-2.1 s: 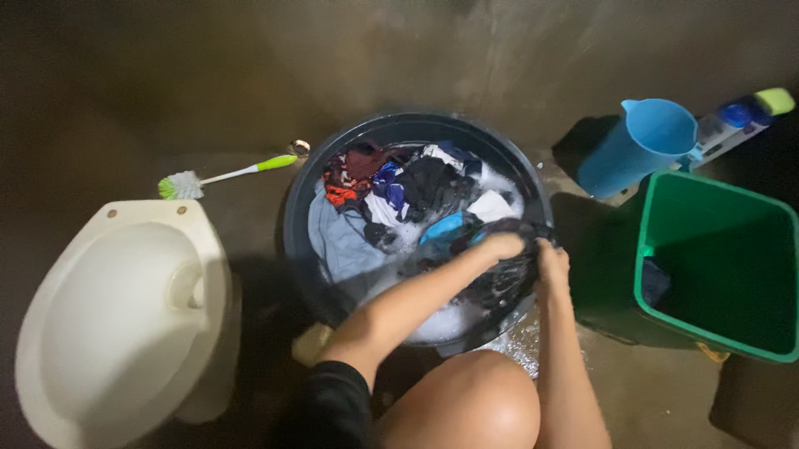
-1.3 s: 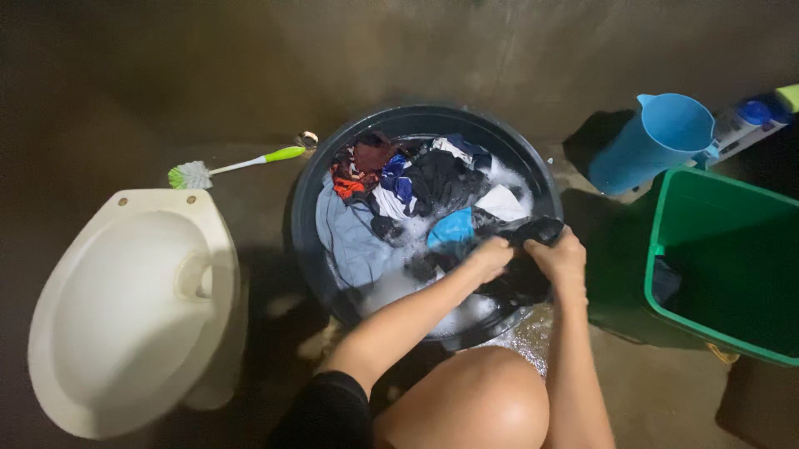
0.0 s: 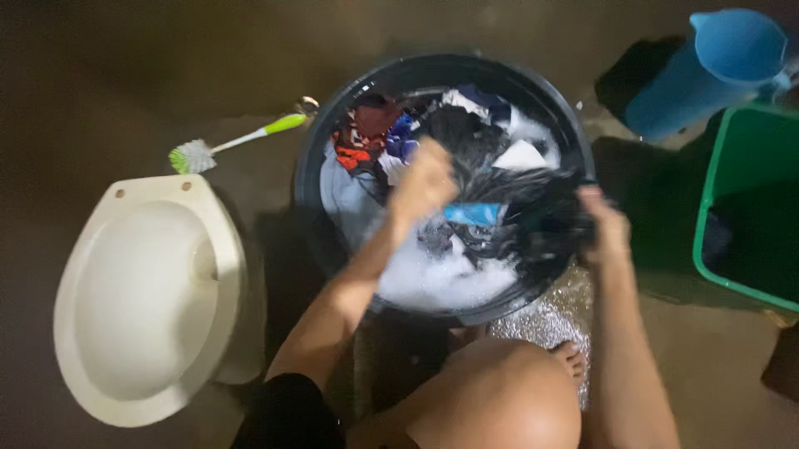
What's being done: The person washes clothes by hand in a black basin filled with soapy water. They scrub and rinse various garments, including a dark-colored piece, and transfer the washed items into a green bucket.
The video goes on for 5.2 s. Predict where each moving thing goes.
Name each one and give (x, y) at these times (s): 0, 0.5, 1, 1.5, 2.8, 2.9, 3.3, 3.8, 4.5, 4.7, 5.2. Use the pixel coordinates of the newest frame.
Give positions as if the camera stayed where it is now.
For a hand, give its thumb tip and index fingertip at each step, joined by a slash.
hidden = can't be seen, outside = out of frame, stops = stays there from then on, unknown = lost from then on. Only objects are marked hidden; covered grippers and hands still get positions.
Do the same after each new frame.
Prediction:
large black garment with blue panel: (524, 218) (509, 223) (511, 229) (580, 191) (561, 221) (538, 214) (536, 201) (588, 178) (573, 201) (608, 168) (530, 226)
left hand: (458, 188)/(451, 180) (487, 270)/(482, 256) (480, 295)/(481, 272) (499, 215)/(486, 182) (602, 220)/(597, 196) (581, 200)/(568, 178) (566, 159)/(551, 155) (535, 185)/(535, 155) (530, 179)/(514, 153) (518, 214)/(509, 193) (575, 209)/(564, 194)
right hand: (577, 199)/(573, 200) (513, 264)/(519, 260) (482, 269)/(479, 270) (687, 138)/(652, 140) (593, 183)/(580, 181) (579, 187)/(567, 185) (528, 221)/(533, 202) (698, 131)/(659, 126) (681, 131)/(632, 148) outside/(734, 123) (580, 199)/(558, 194)

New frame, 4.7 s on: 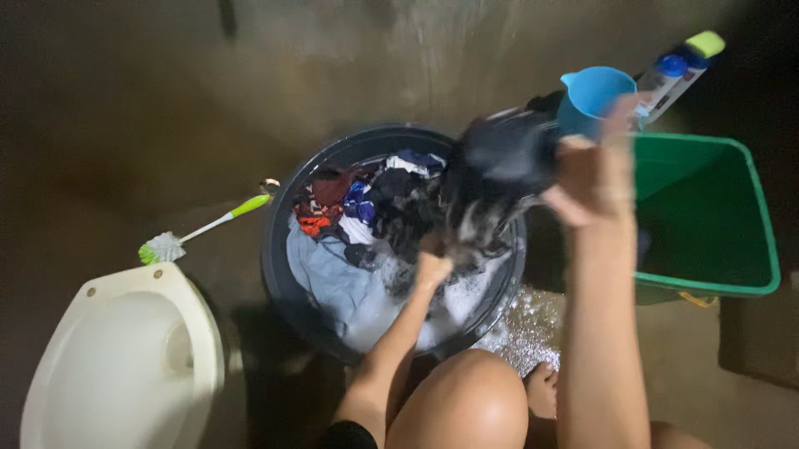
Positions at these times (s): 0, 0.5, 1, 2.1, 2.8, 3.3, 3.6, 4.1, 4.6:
large black garment with blue panel: (493, 181) (455, 240) (453, 229) (439, 238) (480, 201) (442, 221) (448, 238) (459, 226) (476, 240)
left hand: (444, 232)/(435, 216) (483, 219)/(473, 208) (461, 211)/(442, 185) (487, 229)/(491, 224) (428, 222)/(433, 215) (438, 194)/(457, 191) (420, 198)/(412, 194) (458, 198)/(427, 167) (515, 218)/(511, 210)
right hand: (628, 110)/(558, 134) (492, 211)/(476, 210) (458, 186)/(468, 175) (478, 214)/(469, 217) (514, 161)/(508, 155) (465, 199)/(461, 199) (485, 217)/(496, 215) (478, 172)/(478, 195) (519, 205)/(510, 205)

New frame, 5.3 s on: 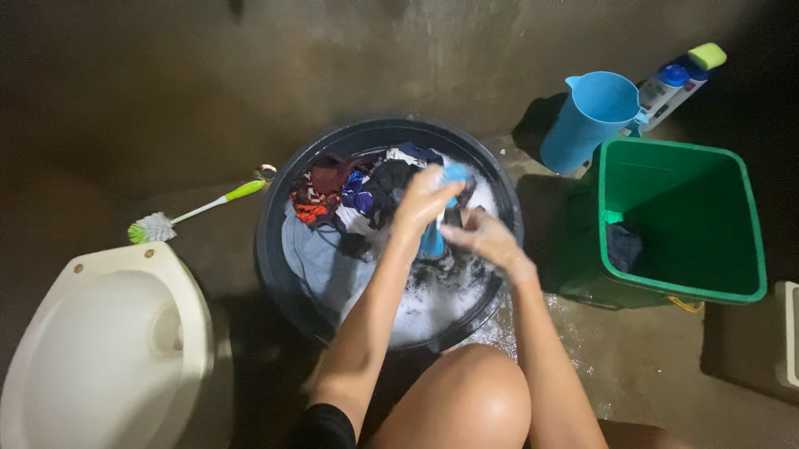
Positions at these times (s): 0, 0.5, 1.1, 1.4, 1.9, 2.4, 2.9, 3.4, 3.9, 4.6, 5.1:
large black garment with blue panel: (447, 224) (522, 174) (462, 223) (503, 202) (467, 243) (499, 198) (484, 223) (471, 193) (490, 239) (467, 246) (475, 250)
left hand: (461, 187)/(460, 179) (416, 226)/(414, 211) (464, 186)/(465, 180) (442, 209)/(438, 201) (511, 218)/(495, 193) (470, 231)/(449, 200) (512, 224)/(493, 215) (460, 206)/(423, 178) (499, 237)/(494, 235) (458, 284)/(460, 253) (449, 289)/(451, 275)
right hand: (445, 236)/(455, 225) (603, 130)/(575, 110) (480, 195)/(475, 199) (558, 154)/(540, 151) (496, 206)/(479, 207) (543, 141)/(533, 149) (497, 222)/(491, 217) (469, 192)/(477, 172) (491, 223)/(480, 224) (472, 267)/(483, 243) (471, 276)/(479, 259)

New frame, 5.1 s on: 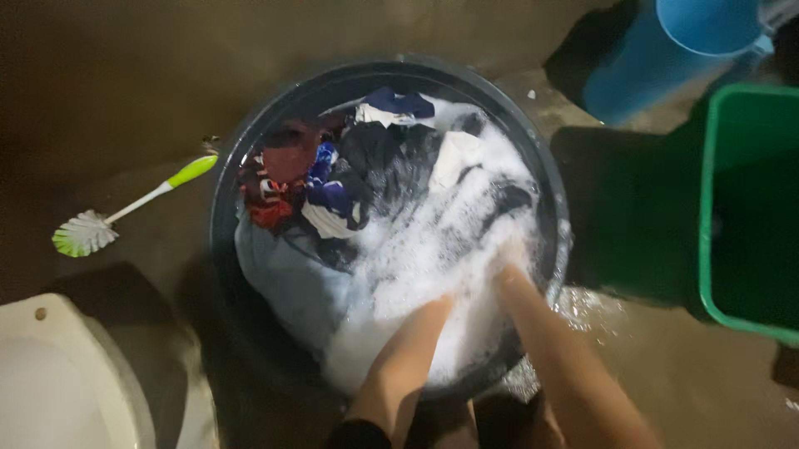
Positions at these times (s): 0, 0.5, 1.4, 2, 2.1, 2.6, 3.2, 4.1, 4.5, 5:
large black garment with blue panel: (487, 231) (479, 233) (476, 251) (519, 247) (511, 244) (524, 233) (524, 245) (562, 248) (695, 220) (734, 231)
left hand: (455, 274)/(457, 256) (456, 266)/(458, 253) (434, 255)/(460, 229) (427, 249)/(466, 222) (438, 245)/(464, 218) (427, 277)/(480, 265) (439, 241)/(455, 213) (564, 375)/(600, 372) (726, 211)/(751, 192) (598, 157)/(601, 143)
right hand: (483, 271)/(494, 247) (470, 272)/(472, 250) (517, 222)/(487, 212) (513, 227)/(508, 207) (510, 237)/(504, 223) (548, 194)/(532, 186) (563, 211)/(543, 192) (570, 170)/(532, 171) (749, 177)/(685, 169) (745, 177)/(731, 171)

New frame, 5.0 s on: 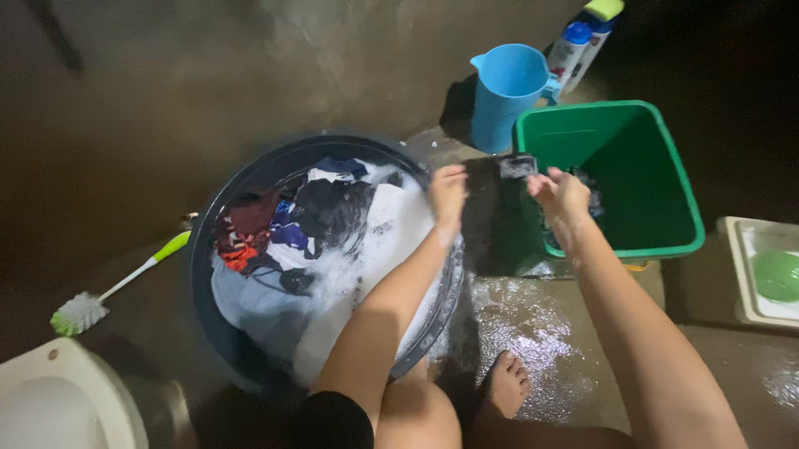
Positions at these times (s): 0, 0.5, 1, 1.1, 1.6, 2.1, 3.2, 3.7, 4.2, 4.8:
large black garment with blue panel: (568, 200) (568, 200) (558, 203) (566, 205) (545, 209) stops
small black and blue garment: hidden hidden hidden hidden hidden (373, 246) (414, 230) (413, 223) (403, 226) (390, 271)
left hand: (460, 181)/(461, 171) (406, 299)/(403, 291) (423, 260)/(419, 254) (427, 252)/(422, 247) (401, 246)/(394, 241) (402, 245)/(396, 244) (400, 209)/(407, 210) (364, 233)/(350, 223) (393, 228)/(390, 218) (415, 300)/(406, 288)
right hand: (554, 173)/(547, 172) (424, 227)/(422, 218) (506, 181)/(503, 173) (547, 168)/(546, 153) (454, 213)/(443, 194) (405, 237)/(400, 256) (420, 201)/(408, 221) (422, 195)/(413, 216) (415, 220)/(420, 234) (420, 287)/(426, 281)

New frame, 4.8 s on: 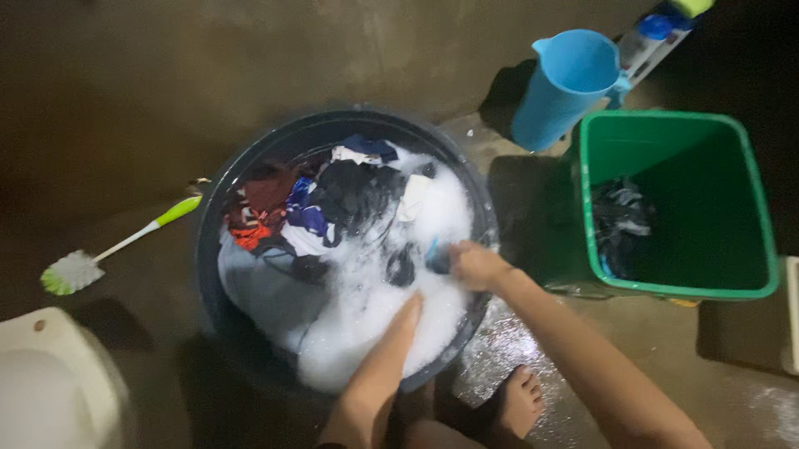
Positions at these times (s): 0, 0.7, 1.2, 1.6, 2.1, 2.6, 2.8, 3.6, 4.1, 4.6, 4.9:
small black and blue garment: (422, 259) (435, 200) (454, 236) (443, 189) (464, 211) (451, 197) (469, 187) (467, 214) (448, 177) (474, 208) (458, 206)
left hand: (443, 293)/(434, 279) (429, 222)/(417, 201) (461, 208)/(456, 197) (428, 209)/(402, 177) (479, 189)/(476, 191) (448, 167)/(447, 158) (475, 187)/(463, 161) (431, 171)/(429, 170) (426, 235)/(402, 200) (425, 218)/(427, 216) (477, 183)/(470, 177)
right hand: (456, 284)/(462, 278) (469, 144)/(454, 159) (459, 209)/(447, 215) (476, 141)/(462, 154) (467, 172)/(477, 164) (438, 229)/(444, 201) (448, 225)/(453, 209) (467, 200)/(454, 205) (483, 128)/(459, 140) (491, 185)/(460, 192) (476, 186)/(461, 186)

